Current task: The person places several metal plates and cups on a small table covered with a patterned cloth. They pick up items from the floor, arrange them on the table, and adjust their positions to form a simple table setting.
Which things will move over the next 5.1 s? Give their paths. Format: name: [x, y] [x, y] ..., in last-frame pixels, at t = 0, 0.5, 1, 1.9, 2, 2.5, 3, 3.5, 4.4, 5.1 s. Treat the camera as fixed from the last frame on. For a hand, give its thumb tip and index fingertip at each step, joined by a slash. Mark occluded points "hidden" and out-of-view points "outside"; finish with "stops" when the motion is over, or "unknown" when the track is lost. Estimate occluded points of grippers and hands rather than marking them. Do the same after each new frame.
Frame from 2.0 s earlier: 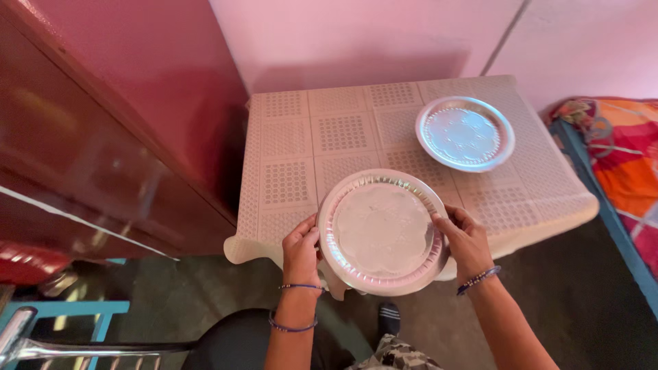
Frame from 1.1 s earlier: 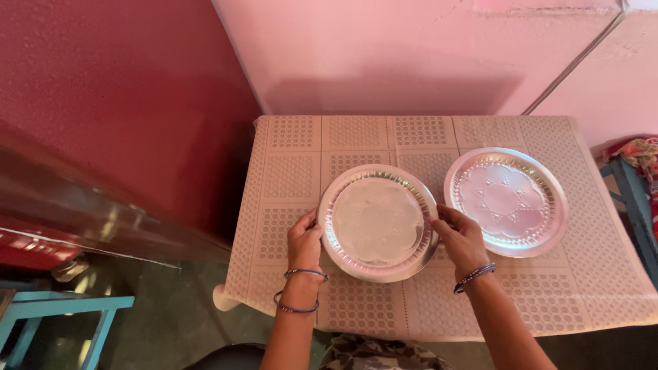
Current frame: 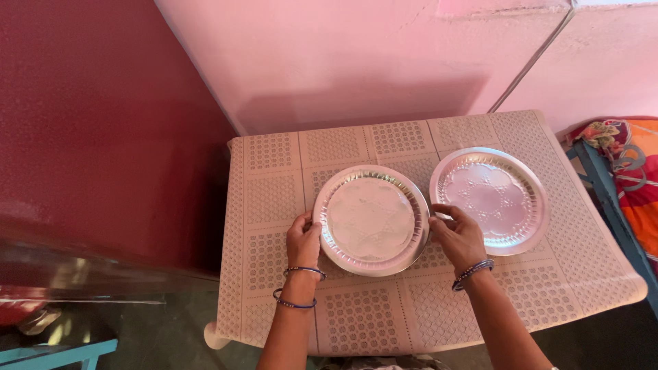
embossed steel plate: [371, 220] [374, 219] [383, 215] [396, 215] [397, 215] [400, 217] [400, 217] [397, 219] [385, 223] [367, 223]
larger embossed steel plate: [488, 200] [488, 200] [487, 197] [492, 205] [491, 205] [496, 206] [496, 207] [497, 208] [494, 213] [485, 219]
left hand: [319, 222]/[318, 213] [320, 220]/[318, 212] [325, 223]/[318, 214] [334, 222]/[328, 215] [336, 224]/[329, 217] [338, 225]/[332, 220] [337, 225]/[332, 222] [334, 226]/[326, 222] [326, 224]/[314, 217] [311, 241]/[288, 230]
right hand: [432, 218]/[433, 207] [445, 224]/[446, 214] [454, 232]/[449, 213] [465, 239]/[454, 223] [465, 240]/[454, 223] [469, 241]/[460, 225] [464, 242]/[464, 227] [452, 244]/[459, 223] [437, 240]/[440, 227] [417, 235]/[420, 222]

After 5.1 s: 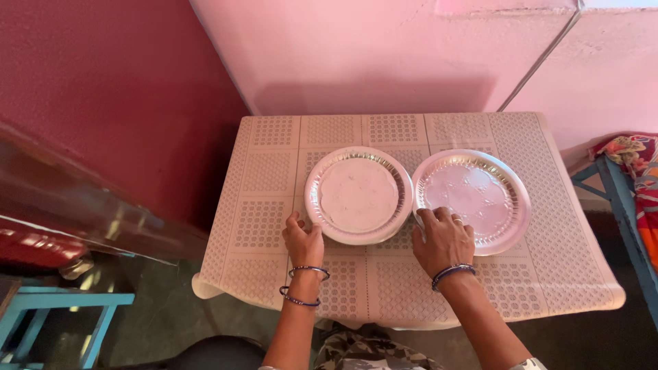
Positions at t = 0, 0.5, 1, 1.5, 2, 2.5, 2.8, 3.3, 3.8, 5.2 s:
embossed steel plate: [359, 195] [359, 195] [359, 195] [375, 207] [391, 208] [382, 203] [375, 202] [304, 217] [201, 265] [202, 298]
larger embossed steel plate: [471, 201] [471, 201] [471, 201] [488, 213] [523, 217] [504, 205] [496, 204] [420, 201] [305, 229] [264, 210]
left hand: [316, 224]/[297, 212] [318, 231]/[303, 217] [360, 235]/[363, 244] [352, 228]/[360, 232] [357, 233]/[362, 231] [353, 231]/[359, 234] [348, 230]/[355, 233] [294, 245]/[300, 240] [217, 285]/[226, 283] [232, 292]/[201, 271]
right hand: [417, 226]/[421, 215] [413, 235]/[415, 219] [457, 240]/[444, 247] [474, 239]/[471, 239] [499, 240]/[497, 237] [484, 233]/[482, 230] [479, 233]/[480, 228] [425, 226]/[426, 221] [344, 242]/[345, 236] [311, 218]/[314, 221]

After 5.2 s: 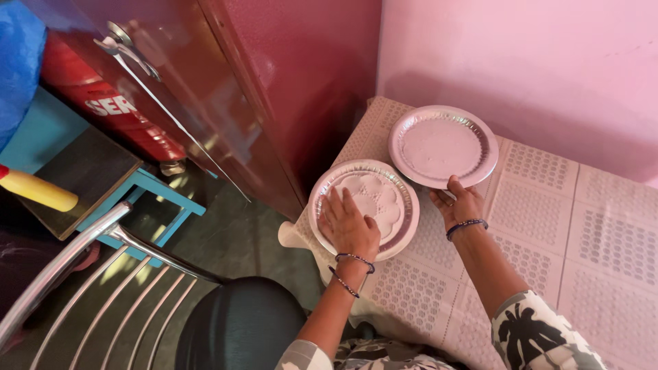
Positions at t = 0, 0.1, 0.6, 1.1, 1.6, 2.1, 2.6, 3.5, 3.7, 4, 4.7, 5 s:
embossed steel plate: [365, 209] [363, 210] [360, 208] [359, 208] [361, 204] [354, 199] [343, 193] [361, 280] stops
larger embossed steel plate: [443, 147] [438, 146] [409, 134] [403, 130] [407, 136] stops
left hand: [365, 219]/[343, 190] [369, 218]/[347, 189] [373, 215]/[352, 185] [372, 215]/[351, 187] [371, 216]/[351, 188] [372, 221]/[354, 190] [368, 227]/[351, 194] [379, 270]/[359, 236] [378, 284]/[358, 249] [366, 299]/[347, 266] [329, 310]/[312, 277] [325, 315]/[310, 281]
right hand: [454, 176]/[452, 181] [450, 174]/[447, 178] [425, 165]/[424, 168] [416, 163]/[411, 170] [401, 193]/[407, 199] [408, 193]/[415, 194] [416, 213]/[423, 207] [425, 245]/[425, 237] [427, 256]/[425, 247] [414, 268]/[412, 260] [385, 288]/[382, 280] [387, 294]/[383, 286]

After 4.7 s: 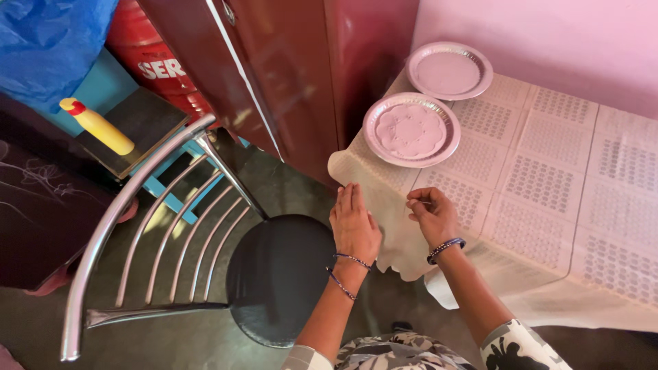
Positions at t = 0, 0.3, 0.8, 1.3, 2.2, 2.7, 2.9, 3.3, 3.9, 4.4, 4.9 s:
left hand: [367, 214]/[355, 185] [363, 219]/[352, 189] [366, 226]/[353, 197] [370, 229]/[357, 199] [424, 245]/[420, 213] [510, 301]/[517, 267] [549, 325]/[561, 292] outside outside outside outside
right hand: [413, 203]/[411, 196] [415, 208]/[412, 201] [417, 209]/[412, 203] [418, 205]/[414, 200] [492, 261]/[490, 253] [594, 330]/[590, 321] [642, 366]/[638, 356] outside outside outside outside

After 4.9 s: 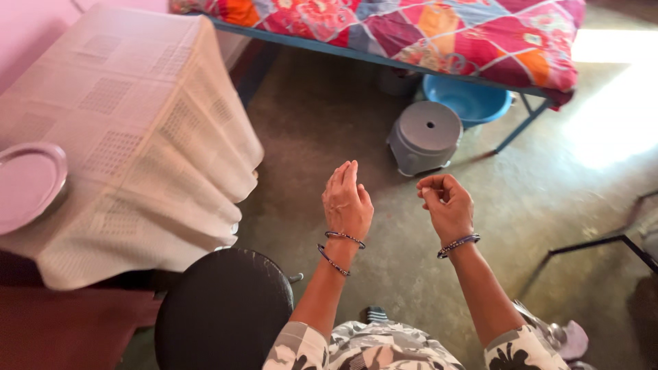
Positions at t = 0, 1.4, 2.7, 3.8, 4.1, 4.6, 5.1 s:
left hand: [360, 187]/[353, 162] [521, 292]/[531, 266] outside outside outside outside/[568, 364] [547, 365]/[556, 358]
right hand: [427, 189]/[423, 186] [610, 328]/[606, 324] outside outside outside outside outside

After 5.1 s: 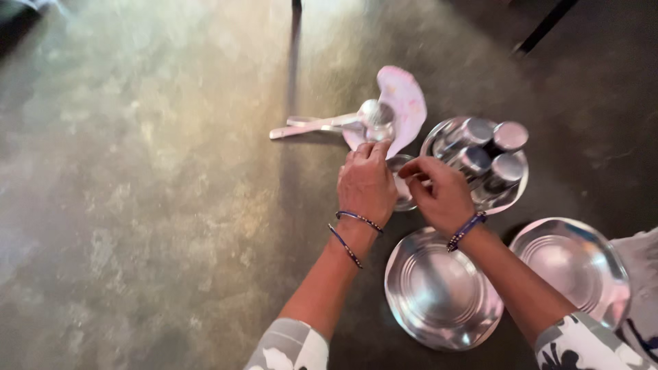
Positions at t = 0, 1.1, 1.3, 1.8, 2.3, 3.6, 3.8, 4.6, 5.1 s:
steel cup: [469, 164] [457, 171] [457, 174] [461, 173] [438, 142] [304, 165] stops
steel cup: [468, 136] [465, 142] [466, 140] [468, 135] [484, 64] [346, 156] [345, 157] [344, 163] [344, 163]
steel cup: [499, 175] [499, 175] [499, 175] [499, 175] [499, 175] [499, 175] [499, 175] [481, 181] [464, 159]
left hand: [385, 167]/[387, 139] [459, 202]/[441, 156] [468, 197]/[449, 152] [479, 197]/[457, 154] [463, 168]/[434, 123] [332, 185]/[320, 124] [355, 174]/[365, 117] [462, 190]/[459, 167] [453, 149]/[436, 130]
right hand: [413, 179]/[406, 172] [473, 150]/[476, 123] [467, 148]/[473, 121] [458, 144]/[467, 122] [527, 61]/[508, 55] [368, 171]/[352, 149] [399, 162]/[389, 140] [478, 191]/[482, 159] [487, 167]/[483, 149]

